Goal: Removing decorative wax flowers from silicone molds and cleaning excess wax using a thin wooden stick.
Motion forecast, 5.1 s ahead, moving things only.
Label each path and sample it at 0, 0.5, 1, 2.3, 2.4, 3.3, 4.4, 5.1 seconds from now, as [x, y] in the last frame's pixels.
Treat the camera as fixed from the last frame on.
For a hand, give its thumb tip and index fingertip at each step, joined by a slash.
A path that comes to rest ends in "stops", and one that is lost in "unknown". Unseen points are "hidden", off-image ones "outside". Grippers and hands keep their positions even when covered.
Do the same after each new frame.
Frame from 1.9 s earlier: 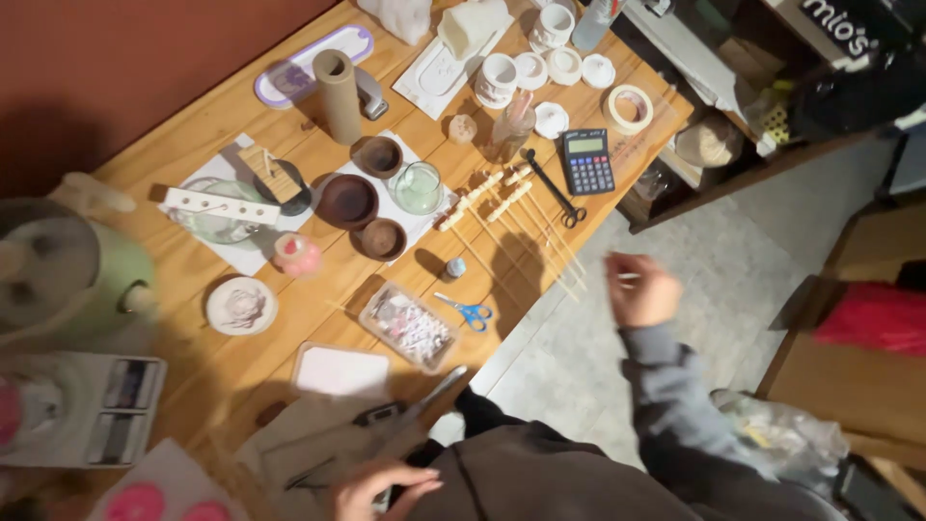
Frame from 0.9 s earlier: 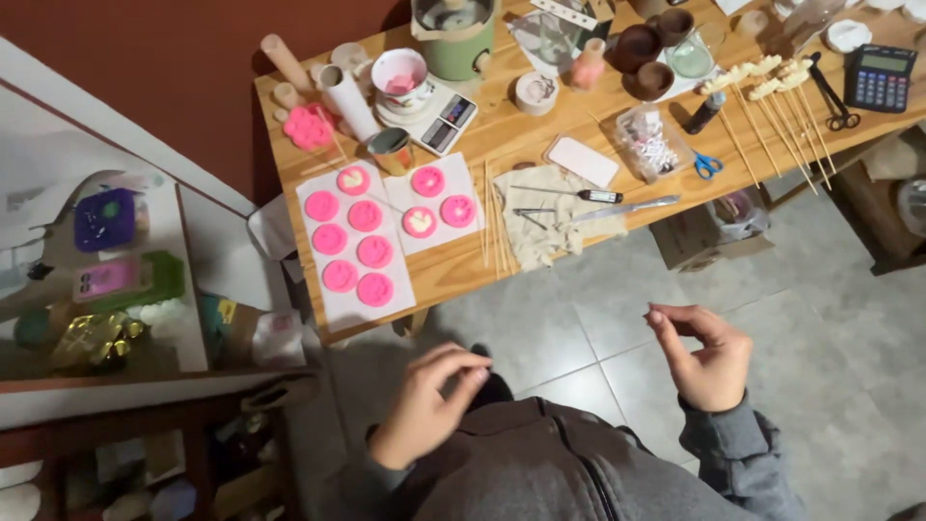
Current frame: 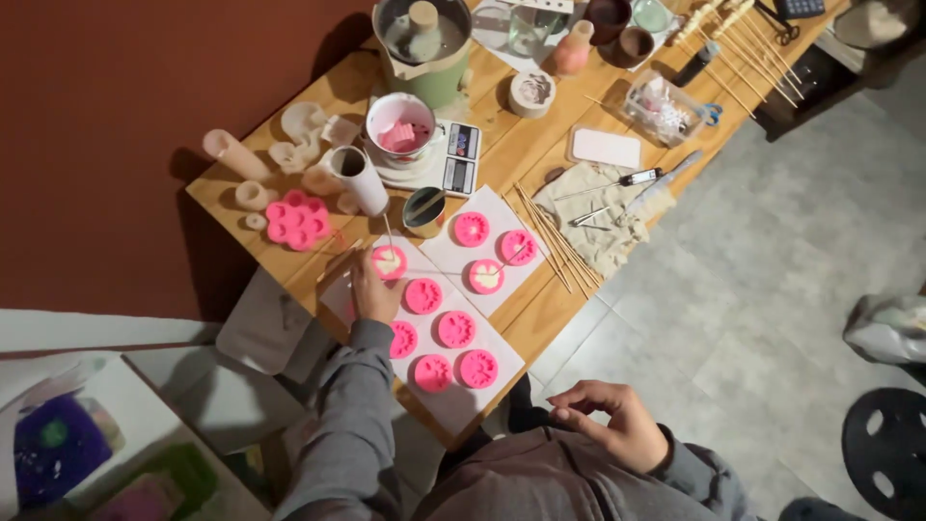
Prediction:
round pink silicone mold: [386, 262] [428, 296] [529, 360] [557, 357] [557, 359] [553, 332] [559, 357] [561, 366]
cream wax flower on a wooden stick: [386, 260] [428, 296] [529, 360] [557, 357] [557, 360] [553, 333] [559, 357] [559, 366]
left hand: [403, 281]/[372, 245] [447, 313]/[402, 281] [517, 374]/[502, 358] [537, 372]/[522, 345] [539, 361]/[514, 326] [534, 350]/[497, 325] [529, 351]/[511, 331] [539, 345]/[526, 320]
right hand: [561, 417]/[553, 412] [512, 370]/[510, 326] [525, 374]/[522, 340] [558, 362]/[550, 330] [559, 370]/[549, 333] [554, 340]/[546, 312] [565, 363]/[550, 332] [568, 373]/[550, 334]

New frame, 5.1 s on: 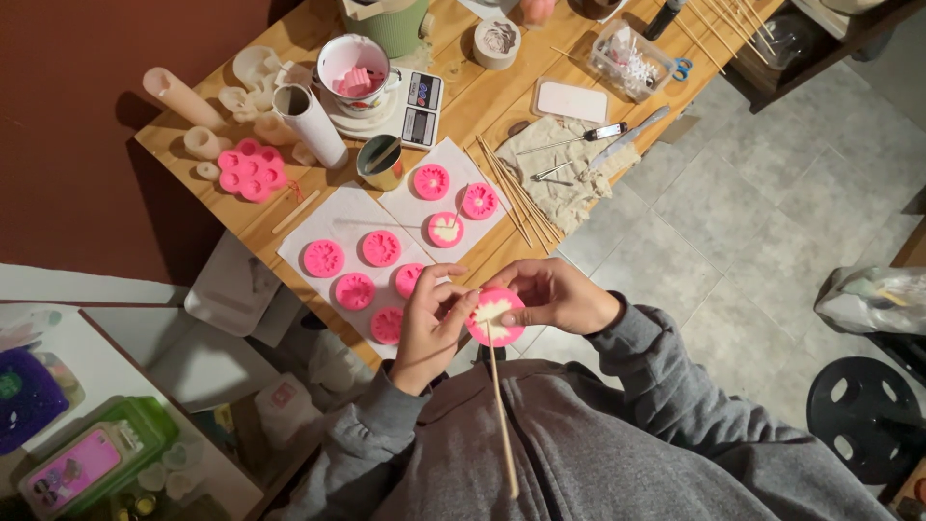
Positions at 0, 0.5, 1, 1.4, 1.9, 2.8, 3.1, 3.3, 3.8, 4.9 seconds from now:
round pink silicone mold: [495, 316] [487, 286] [489, 290] [487, 293] [490, 294] [482, 255] [495, 261] [490, 276] [485, 281] [491, 295]
cream wax flower on a wooden stick: [493, 316] [486, 288] [489, 292] [485, 293] [490, 296] [484, 257] [496, 261] [490, 276] [485, 281] [489, 296]
left hand: [475, 294]/[465, 270] [457, 283]/[434, 262] [479, 286]/[451, 262] [458, 280]/[445, 262] [474, 284]/[449, 255] [456, 262]/[433, 257] [478, 277]/[442, 259] [478, 272]/[444, 246] [454, 263]/[453, 253] [465, 267]/[465, 254]
right hand: [503, 323]/[489, 286] [503, 283]/[492, 252] [492, 309]/[488, 251] [491, 312]/[483, 253] [499, 312]/[488, 262] [507, 283]/[493, 247] [490, 277]/[493, 249] [485, 293]/[487, 261] [483, 299]/[482, 260] [506, 306]/[492, 265]

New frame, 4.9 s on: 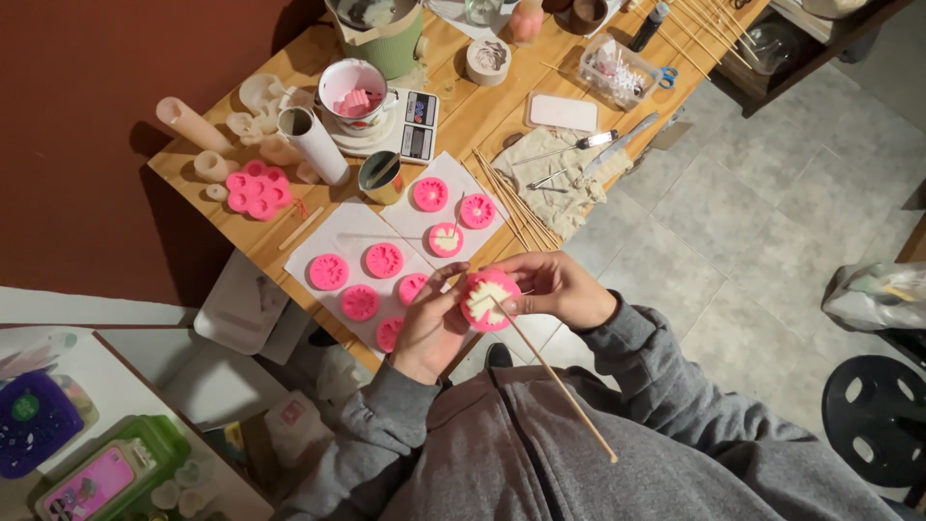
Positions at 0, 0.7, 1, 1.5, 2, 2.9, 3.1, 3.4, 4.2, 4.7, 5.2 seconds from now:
round pink silicone mold: [491, 300] [493, 289] [488, 296] [489, 278] [491, 288] [490, 277] [473, 257] [479, 259] [483, 269] [493, 281] [499, 282]
cream wax flower on a wooden stick: [489, 301] [491, 291] [485, 297] [487, 279] [491, 288] [490, 278] [474, 257] [482, 260] [484, 271] [493, 282] [499, 285]
left hand: [465, 273]/[464, 261] [472, 273]/[458, 250] [462, 267]/[453, 250] [458, 267]/[449, 262] [468, 264]/[454, 250] [468, 256]/[473, 261] [458, 248]/[457, 245] [465, 254]/[454, 238] [474, 260]/[469, 251] [464, 267]/[460, 250] [478, 267]/[481, 255]
right hand: [505, 309]/[491, 270] [508, 295]/[500, 262] [507, 304]/[495, 268] [506, 282]/[498, 258] [507, 294]/[495, 263] [508, 243]/[501, 242] [512, 277]/[515, 259] [477, 292]/[503, 243] [481, 288]/[499, 250] [494, 287]/[500, 258] [505, 289]/[504, 247]

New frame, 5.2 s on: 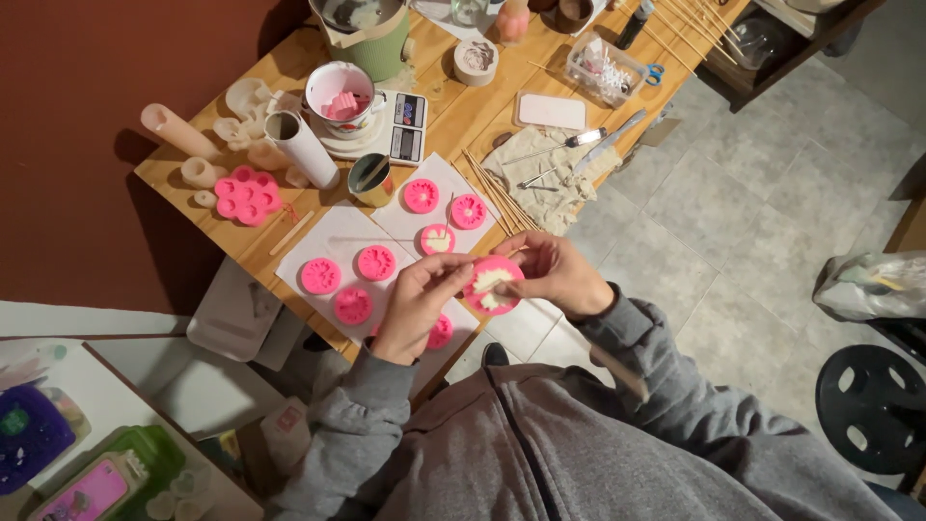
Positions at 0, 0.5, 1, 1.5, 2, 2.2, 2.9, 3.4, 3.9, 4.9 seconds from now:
round pink silicone mold: [493, 284] [492, 271] [493, 279] [488, 276] [489, 280] [497, 276] [493, 255] [493, 261] [492, 260] [479, 262]
cream wax flower on a wooden stick: [493, 287] [492, 274] [493, 280] [487, 277] [488, 282] [496, 277] [494, 256] [501, 265] [502, 264] [514, 260]
left hand: [472, 269]/[475, 257] [471, 257]/[466, 241] [461, 267]/[463, 250] [467, 256]/[459, 240] [463, 257]/[468, 247] [464, 254]/[469, 247] [474, 252]/[473, 238] [473, 255]/[479, 245] [470, 258]/[475, 250] [452, 264]/[455, 257]
right hand: [499, 291]/[498, 249] [501, 282]/[495, 245] [505, 285]/[492, 249] [502, 278]/[496, 249] [502, 276]/[487, 248] [510, 271]/[496, 241] [483, 288]/[520, 234] [482, 290]/[525, 234] [483, 287]/[518, 242] [491, 283]/[530, 231]

